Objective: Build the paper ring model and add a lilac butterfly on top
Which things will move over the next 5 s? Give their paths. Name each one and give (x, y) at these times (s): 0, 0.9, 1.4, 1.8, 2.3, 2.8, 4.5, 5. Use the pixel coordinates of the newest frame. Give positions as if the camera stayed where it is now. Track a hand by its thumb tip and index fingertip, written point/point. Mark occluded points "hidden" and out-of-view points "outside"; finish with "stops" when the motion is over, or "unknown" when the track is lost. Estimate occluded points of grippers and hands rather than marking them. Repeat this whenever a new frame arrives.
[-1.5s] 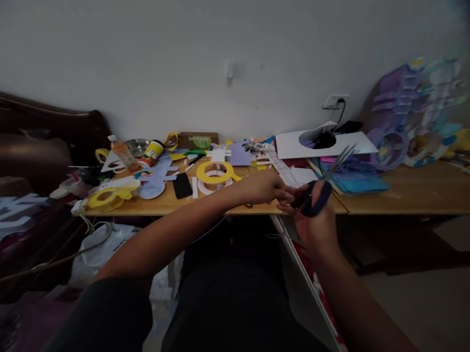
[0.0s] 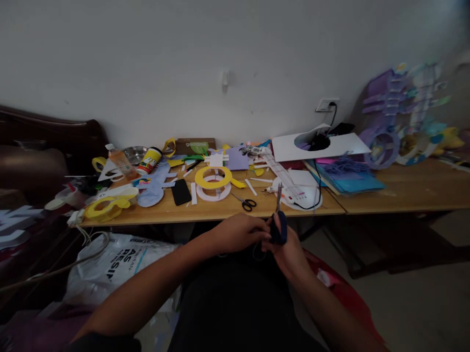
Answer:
large blue-handled scissors: (279, 215) (420, 227) (270, 267) (274, 281) (278, 270) (260, 263) (316, 214) (343, 201)
thin pale string: (258, 253) (245, 215) (237, 228) (251, 244) (254, 243) (255, 236) (252, 234) (233, 217)
left hand: (272, 238)/(270, 244) (236, 198)/(236, 205) (214, 203)/(214, 208) (237, 248)/(234, 234) (244, 242)/(242, 244) (246, 231)/(245, 240) (249, 231)/(252, 227) unknown
right hand: (276, 214)/(269, 224) (377, 238)/(366, 226) (276, 269)/(264, 281) (270, 283)/(278, 297) (272, 267)/(278, 287) (257, 263)/(264, 277) (308, 217)/(308, 213) (349, 208)/(350, 207)

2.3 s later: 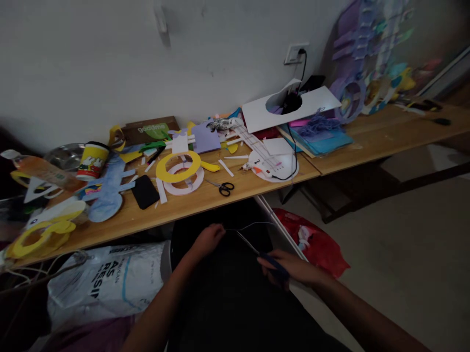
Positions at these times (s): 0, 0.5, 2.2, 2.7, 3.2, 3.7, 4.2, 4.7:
large blue-handled scissors: (262, 256) (244, 255) (293, 190) (316, 166) (301, 164) stops
thin pale string: (236, 231) (234, 229) (231, 229) (207, 220) (177, 207) (169, 204) (165, 202) (185, 157)
left hand: (226, 232)/(225, 235) (223, 227)/(224, 236) (226, 226)/(230, 219) unknown
right hand: (256, 258)/(264, 273) (240, 260)/(249, 271) (286, 197)/(285, 191) (323, 173)/(323, 171) unknown

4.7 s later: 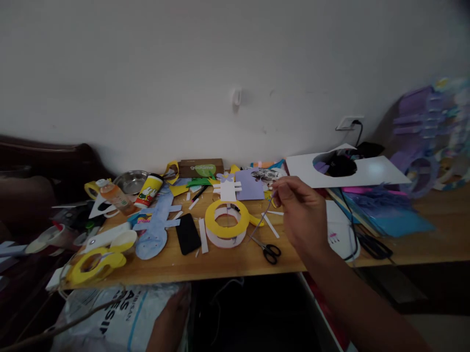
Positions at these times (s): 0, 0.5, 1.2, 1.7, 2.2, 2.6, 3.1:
thin pale string: (257, 225) (224, 200) (225, 210) (224, 217) (224, 218) (224, 227) (226, 236)
left hand: (193, 293)/(192, 285) (224, 218)/(230, 224) (227, 237)/(221, 221) unknown
right hand: (269, 191)/(265, 193) (221, 167)/(223, 168) (222, 179)/(223, 178) (221, 184)/(222, 182) (220, 184)/(222, 182) (221, 179)/(221, 177) (269, 246)/(266, 247)

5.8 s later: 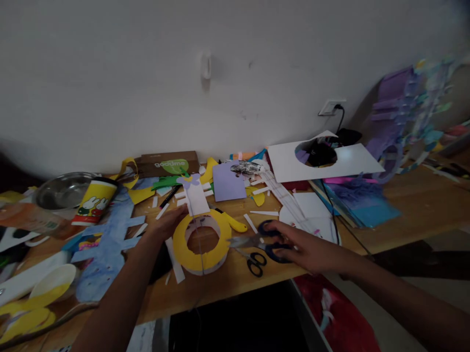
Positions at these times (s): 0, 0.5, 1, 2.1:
large blue-handled scissors: (263, 241) (235, 225) (216, 214) (220, 214)

